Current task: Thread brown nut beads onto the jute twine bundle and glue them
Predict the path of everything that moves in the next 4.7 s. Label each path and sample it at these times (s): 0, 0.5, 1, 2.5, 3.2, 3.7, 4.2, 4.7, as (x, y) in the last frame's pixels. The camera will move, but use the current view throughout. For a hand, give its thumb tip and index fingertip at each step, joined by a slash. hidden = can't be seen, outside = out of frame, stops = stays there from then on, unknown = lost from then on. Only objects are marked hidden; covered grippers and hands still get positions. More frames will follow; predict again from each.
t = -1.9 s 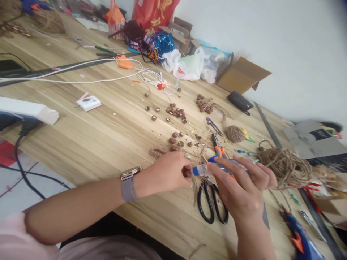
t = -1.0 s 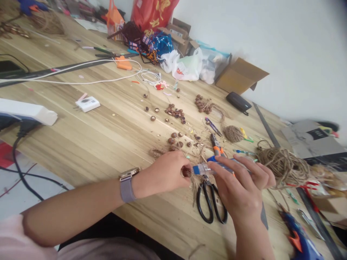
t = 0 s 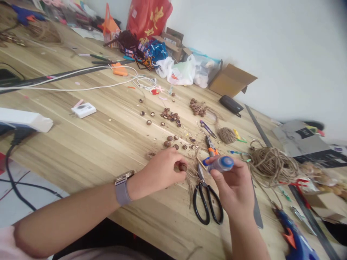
clear glue bottle with blue tip: (221, 165) (203, 166) hidden (204, 172) (212, 168) (207, 164) (201, 163) (200, 164)
jute twine bundle with brown nut beads: (182, 168) (179, 162) (177, 163) (187, 173) (184, 159) (182, 159) (181, 161) (180, 161)
left hand: (183, 172)/(186, 171) (181, 166)/(186, 159) (185, 156)/(186, 148) (193, 175)/(193, 163) (185, 152)/(185, 157) (181, 152)/(182, 154) (182, 155)/(181, 156) (179, 157)/(178, 156)
right hand: (212, 168)/(219, 162) (188, 170)/(194, 161) unknown

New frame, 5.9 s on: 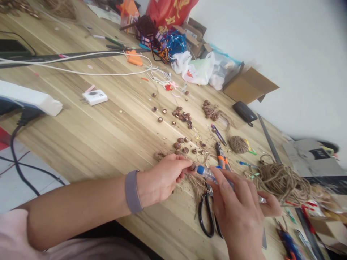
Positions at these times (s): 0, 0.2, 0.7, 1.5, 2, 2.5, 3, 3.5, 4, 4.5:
left hand: (191, 163)/(189, 163) (191, 163)/(189, 163) (192, 163)/(189, 163) (193, 163)/(191, 162) (195, 164)/(192, 164) (195, 165)/(194, 166) (196, 166)/(196, 167) (197, 164)/(196, 166) (195, 163)/(192, 163) (194, 163)/(191, 163)

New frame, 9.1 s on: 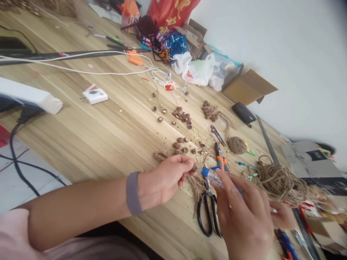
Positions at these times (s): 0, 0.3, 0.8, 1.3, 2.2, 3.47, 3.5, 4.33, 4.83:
clear glue bottle with blue tip: (219, 181) (217, 179) (229, 176) (220, 126) (210, 118) stops
smartphone: hidden hidden hidden hidden (270, 211) (295, 202) (292, 202) (278, 201) (263, 204)
left hand: (194, 162)/(194, 164) (193, 162)/(194, 164) (195, 162)/(195, 164) (197, 162)/(195, 165) (190, 164)/(193, 165) stops
right hand: (217, 181)/(216, 171) (218, 181)/(215, 171) (223, 180)/(226, 170) (224, 119)/(223, 118) (250, 147)/(239, 147) (303, 215)/(287, 190) (303, 215)/(286, 190) (297, 212)/(268, 188) (305, 220)/(256, 195)

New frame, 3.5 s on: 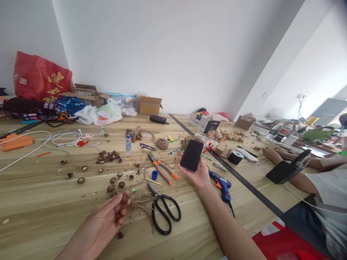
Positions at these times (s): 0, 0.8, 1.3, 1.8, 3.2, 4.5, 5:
jute twine bundle with brown nut beads: (125, 199) (126, 200) (123, 199) (126, 199) (119, 192) (118, 193) (116, 192)
smartphone: (191, 155) (188, 161) (187, 169) (187, 175) (182, 174) stops
left hand: (124, 198)/(129, 193) (123, 199)/(128, 194) (122, 198)/(127, 192) (125, 195)/(129, 191) (121, 191)/(118, 177) (117, 188)/(117, 184) (112, 186)/(121, 183)
right hand: (201, 157)/(187, 151) (196, 158)/(181, 158) (198, 160)/(184, 166) (189, 162)/(192, 172) (123, 195)/(118, 187) (117, 205)/(116, 192) (119, 199)/(113, 191)

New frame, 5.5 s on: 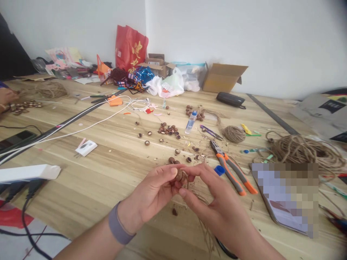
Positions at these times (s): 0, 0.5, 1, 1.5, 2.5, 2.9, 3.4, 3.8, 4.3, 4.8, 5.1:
jute twine bundle with brown nut beads: (181, 178) (180, 180) (181, 184) (182, 185) (199, 179) (200, 183) (192, 179) (183, 176) (186, 185) (184, 183) (181, 179)
left hand: (180, 170)/(188, 169) (182, 173)/(185, 164) (185, 186)/(178, 155) (190, 192)/(181, 155) (176, 162)/(171, 169) (172, 162)/(171, 174) (175, 165)/(167, 165) (184, 179)/(175, 164) (187, 188)/(184, 170) (186, 179)/(188, 170) (182, 174)/(185, 169)
right hand: (184, 187)/(180, 177) (184, 187)/(180, 177) (187, 187)/(181, 176) (188, 189)/(180, 179) (205, 186)/(194, 171) (210, 190)/(193, 177) (197, 185)/(188, 175) (186, 179)/(179, 172) (186, 189)/(180, 184) (190, 197)/(182, 170) (188, 192)/(183, 169)

